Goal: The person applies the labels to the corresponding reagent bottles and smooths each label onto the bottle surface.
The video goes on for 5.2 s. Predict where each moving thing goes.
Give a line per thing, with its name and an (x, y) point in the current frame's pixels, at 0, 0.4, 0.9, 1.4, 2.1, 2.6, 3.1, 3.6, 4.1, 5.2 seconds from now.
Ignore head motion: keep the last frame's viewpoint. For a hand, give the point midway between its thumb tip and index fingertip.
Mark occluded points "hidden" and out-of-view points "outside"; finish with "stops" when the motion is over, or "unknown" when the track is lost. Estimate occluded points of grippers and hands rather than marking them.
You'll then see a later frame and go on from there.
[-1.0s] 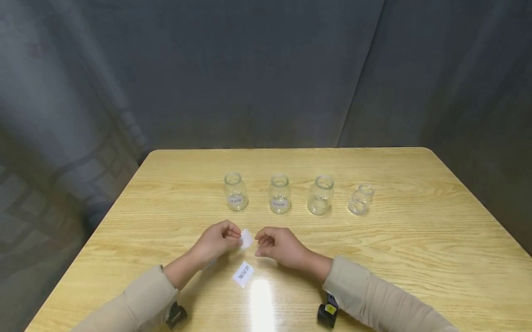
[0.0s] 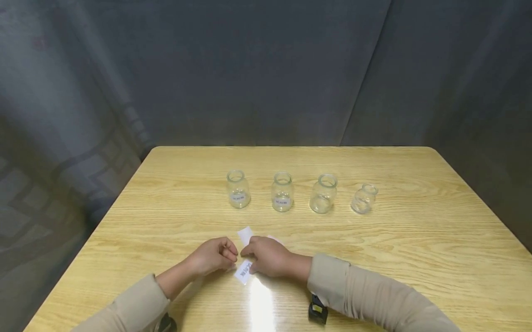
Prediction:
white printed label: (244, 272) (244, 273) (248, 267) (254, 249) (263, 229) (271, 218) (274, 220) (279, 226) stops
left hand: (236, 263) (237, 265) (243, 268) (250, 252) (259, 233) (267, 227) (271, 221) (272, 223) (274, 225) (281, 232)
right hand: (248, 267) (250, 273) (254, 269) (261, 250) (268, 233) (274, 220) (278, 218) (280, 221) (282, 223) (280, 232)

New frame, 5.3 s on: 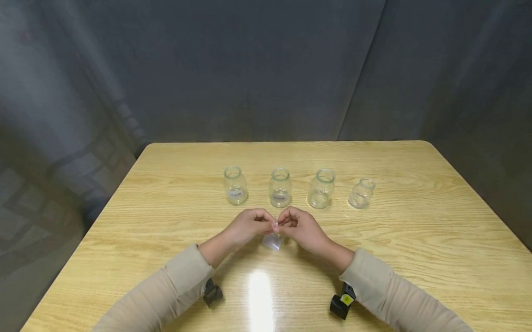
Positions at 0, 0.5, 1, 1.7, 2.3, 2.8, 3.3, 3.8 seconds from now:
white printed label: (277, 224) (280, 230) (288, 231) (309, 224) (310, 228) (316, 218) (319, 209) (323, 204)
blank label backing paper: hidden (274, 232) (278, 230) (300, 248) (306, 254) stops
left hand: (279, 228) (274, 228) (278, 229) (300, 245) (308, 228) (313, 217) (317, 209) (322, 204)
right hand: (278, 228) (281, 230) (292, 230) (313, 221) (313, 220) (323, 218) (329, 210) (334, 204)

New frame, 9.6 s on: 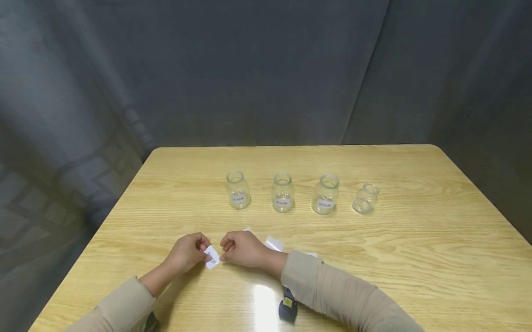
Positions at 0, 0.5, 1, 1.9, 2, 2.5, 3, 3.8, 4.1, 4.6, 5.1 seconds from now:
white printed label: (211, 257) (215, 252) (229, 237) (259, 217) (259, 220) (265, 221) (270, 228) (271, 224) (271, 228) (277, 229) (280, 234)
left hand: (210, 256) (212, 245) (225, 232) (253, 225) (254, 224) (262, 220) (264, 223) (267, 226) (273, 229) stops
right hand: (221, 256) (222, 253) (233, 239) (264, 217) (264, 218) (270, 218) (273, 223) (280, 224) (273, 231) (279, 230) (284, 236)

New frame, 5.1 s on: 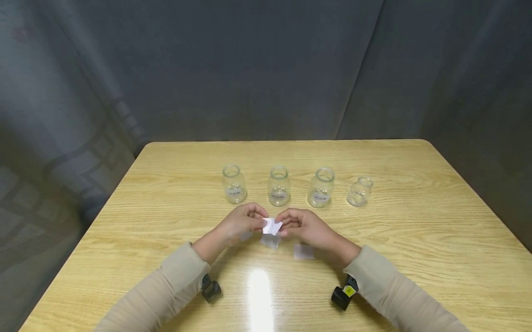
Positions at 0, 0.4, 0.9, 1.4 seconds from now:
white printed label: (277, 227) (289, 224) (304, 222) (310, 224)
blank label backing paper: (269, 226) (278, 226) (288, 230) (297, 236)
left hand: (269, 223) (278, 225) (289, 228) (306, 224)
right hand: (281, 229) (293, 223) (308, 220) (315, 219)

